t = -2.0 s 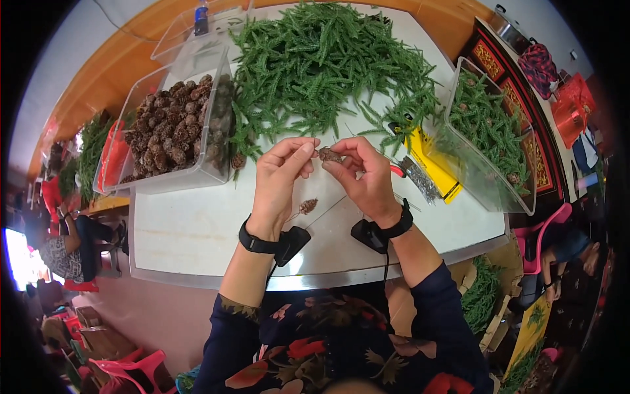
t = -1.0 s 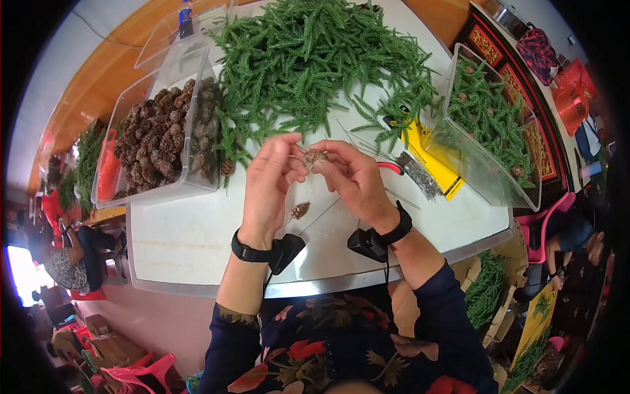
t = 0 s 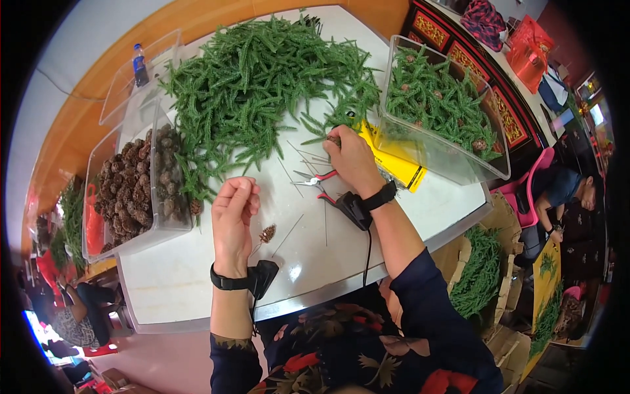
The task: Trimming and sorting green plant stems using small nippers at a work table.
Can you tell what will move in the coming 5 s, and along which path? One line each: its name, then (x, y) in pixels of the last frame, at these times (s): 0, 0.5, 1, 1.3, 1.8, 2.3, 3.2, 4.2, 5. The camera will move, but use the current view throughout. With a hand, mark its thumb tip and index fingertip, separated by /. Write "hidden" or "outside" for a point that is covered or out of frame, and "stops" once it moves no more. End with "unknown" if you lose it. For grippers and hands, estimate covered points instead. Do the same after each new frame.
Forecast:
small wired pine cone: (335, 142) (280, 197) (293, 164) (282, 177) (282, 181) (291, 167) (273, 208) (285, 179) (289, 183)
green artificial fir sprig: (324, 126) (252, 177) (248, 180) (248, 184) (245, 177) (249, 176) (248, 185) (260, 192) (264, 198)
left hand: (241, 183)/(250, 181) (239, 178)/(244, 169) (227, 180)/(229, 171) (225, 180)/(227, 172) (237, 183)/(233, 174) (224, 179)/(229, 163) (238, 186)/(233, 174) (246, 188)/(248, 173) (246, 184)/(249, 175)
right hand: (328, 143)/(333, 137) (282, 201)/(273, 186) (295, 167)/(287, 153) (286, 182)/(276, 172) (284, 185)/(275, 171) (300, 164)/(285, 159) (279, 216)/(271, 201) (282, 190)/(280, 174) (282, 190)/(281, 175)

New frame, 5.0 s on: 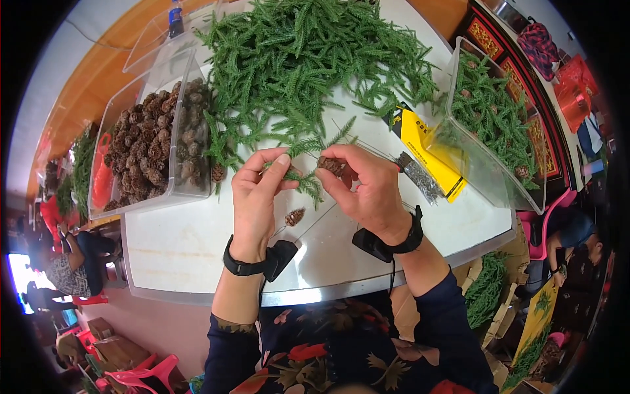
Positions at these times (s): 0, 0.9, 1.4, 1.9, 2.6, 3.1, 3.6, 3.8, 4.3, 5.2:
small wired pine cone: (333, 166) (314, 184) (314, 210) (320, 242) (334, 273) (325, 263) (320, 261) (319, 267) (317, 283) (322, 293)
green artificial fir sprig: (303, 179) (304, 169) (314, 205) (318, 236) (341, 266) (338, 264) (325, 266) (333, 267) (333, 297) (332, 314)
left hand: (283, 158)/(287, 149) (301, 171)/(295, 169) (306, 197)/(300, 196) (313, 228)/(311, 225) (333, 257)/(331, 257) (323, 247)/(330, 242) (314, 242)/(316, 235) (320, 249)/(323, 243) (327, 259)/(334, 260) (340, 277)/(347, 273)
right hand: (324, 173)/(326, 156) (304, 196)/(315, 175) (308, 180)/(305, 164) (332, 224)/(332, 221) (337, 240)/(329, 232) (331, 231)/(329, 226) (330, 240)/(334, 232) (335, 237)/(332, 232) (351, 252)/(343, 252) (359, 279)/(351, 277)

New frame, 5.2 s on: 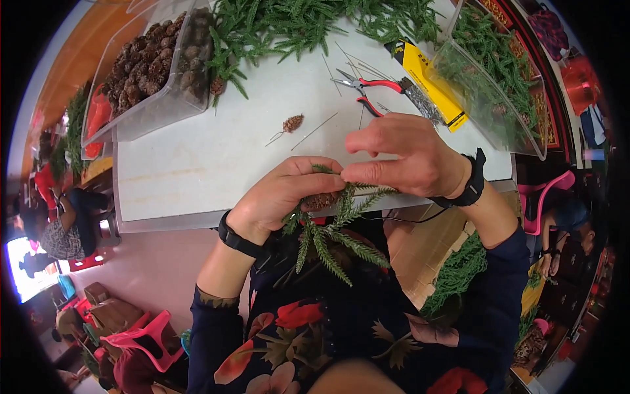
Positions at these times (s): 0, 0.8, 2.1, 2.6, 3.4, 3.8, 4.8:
small wired pine cone: (319, 200) (327, 186) (319, 200) (317, 204) (314, 211) (307, 203) (290, 184)
green artificial fir sprig: (330, 222) (340, 192) (334, 220) (335, 199) (324, 234) (336, 195) (305, 182)
red-handled pliers: (362, 86) (362, 86) (362, 86) (362, 86) (362, 86) (362, 86) (346, 131)
left hand: (339, 180)/(347, 179) (336, 165)/(338, 167) (340, 177)/(346, 176) (329, 174)/(331, 174) (336, 183)/(342, 186) (335, 181)/(335, 177) (301, 164)/(299, 155)
right hand: (362, 177)/(353, 170) (372, 154)/(365, 137) (370, 169)/(355, 168) (361, 157)/(350, 138) (363, 178)/(357, 176) (359, 164)/(360, 141) (347, 160)/(345, 140)

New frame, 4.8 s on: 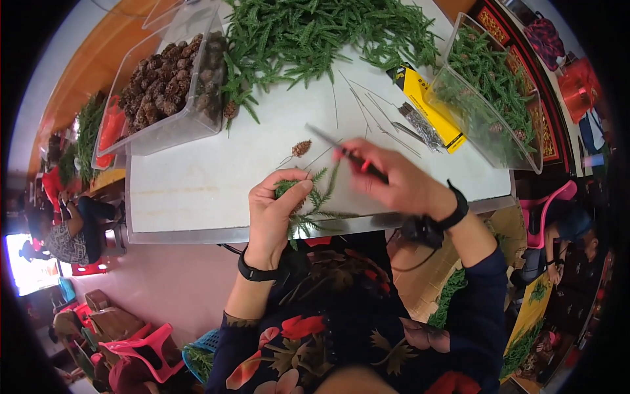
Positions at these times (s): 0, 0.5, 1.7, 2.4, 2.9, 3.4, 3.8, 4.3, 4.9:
green artificial fir sprig: (311, 203) (308, 208) (311, 214) (314, 208) (314, 208) (321, 206) (320, 194) (319, 193) (319, 198)
red-handled pliers: (349, 156) (346, 189) (347, 192) (347, 189) (345, 194) (349, 176) (353, 172) (353, 183) (347, 186)
left hand: (308, 186)/(306, 177) (302, 189)/(300, 182) (314, 203)/(311, 198) (305, 186)/(306, 179) (304, 188)/(306, 180) (310, 183)/(313, 176) (313, 179)/(308, 166) (315, 184)/(308, 170) (314, 186)/(311, 172)
right hand: (351, 182)/(349, 164) (347, 207)/(352, 188) (364, 203)/(359, 187) (348, 209)/(364, 195) (345, 211)/(361, 199) (368, 177)/(374, 167) (381, 169)/(382, 158) (362, 206)/(364, 189) (353, 207)/(372, 201)

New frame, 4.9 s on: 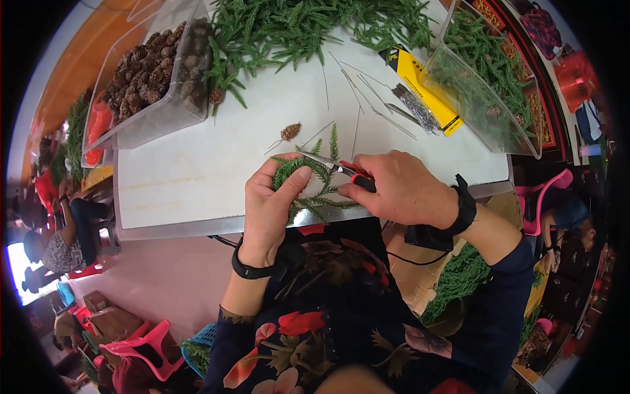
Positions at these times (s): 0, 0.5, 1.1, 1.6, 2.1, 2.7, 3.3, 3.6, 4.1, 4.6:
small wired pine cone: hidden hidden (299, 183) (301, 185) (300, 185) (299, 186) (298, 191) (293, 209) (313, 189) (312, 162)
green artificial fir sprig: (311, 183) (315, 183) (315, 195) (317, 198) (315, 198) (317, 198) (312, 199) (304, 208) (314, 184) (319, 166)
red-handled pliers: (341, 168) (346, 172) (348, 169) (352, 171) (352, 171) (350, 165) (345, 175) (341, 191) (356, 179) (369, 165)
left hand: (306, 170)/(302, 156) (310, 172)/(305, 159) (299, 165)/(310, 153) (297, 163)/(313, 150) (294, 162)/(307, 148) (294, 162)/(309, 147) (298, 171)/(305, 157) (297, 186)/(299, 188) (309, 187)/(309, 165) (310, 173)/(306, 136)
right hand: (347, 192)/(368, 185) (351, 199)/(370, 187) (362, 199)/(375, 176) (367, 194)/(377, 172) (364, 195)/(377, 172) (355, 195)/(373, 176) (350, 202)/(367, 182) (348, 211)/(363, 192) (356, 199)/(374, 184) (358, 189)/(379, 178)

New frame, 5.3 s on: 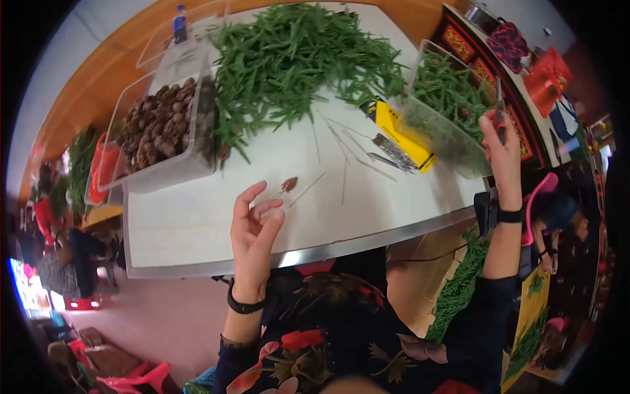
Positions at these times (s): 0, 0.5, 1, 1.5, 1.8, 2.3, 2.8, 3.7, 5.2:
red-handled pliers: (500, 110) (345, 148) (358, 151) stops
small wired pine cone: (289, 184) (289, 184) (289, 184) (294, 188) (304, 179) (320, 140) (328, 136) (343, 129) (328, 149)
tangled green artificial fir sprigs: hidden hidden hidden hidden hidden (290, 102) (300, 117) (293, 118) (310, 142)
left hand: (281, 213)/(263, 184) (224, 207)/(221, 201) (276, 195)/(273, 194) (277, 197)/(275, 194) (287, 189)/(283, 189) (293, 113)/(279, 104) (287, 123)/(279, 110) (263, 118)/(261, 116) (287, 142)/(283, 132)
right hand: (481, 119)/(483, 118) (346, 163)/(355, 143) (300, 189)/(293, 172) (294, 194)/(289, 185) (299, 184)/(297, 176) (317, 141)/(312, 139) unknown

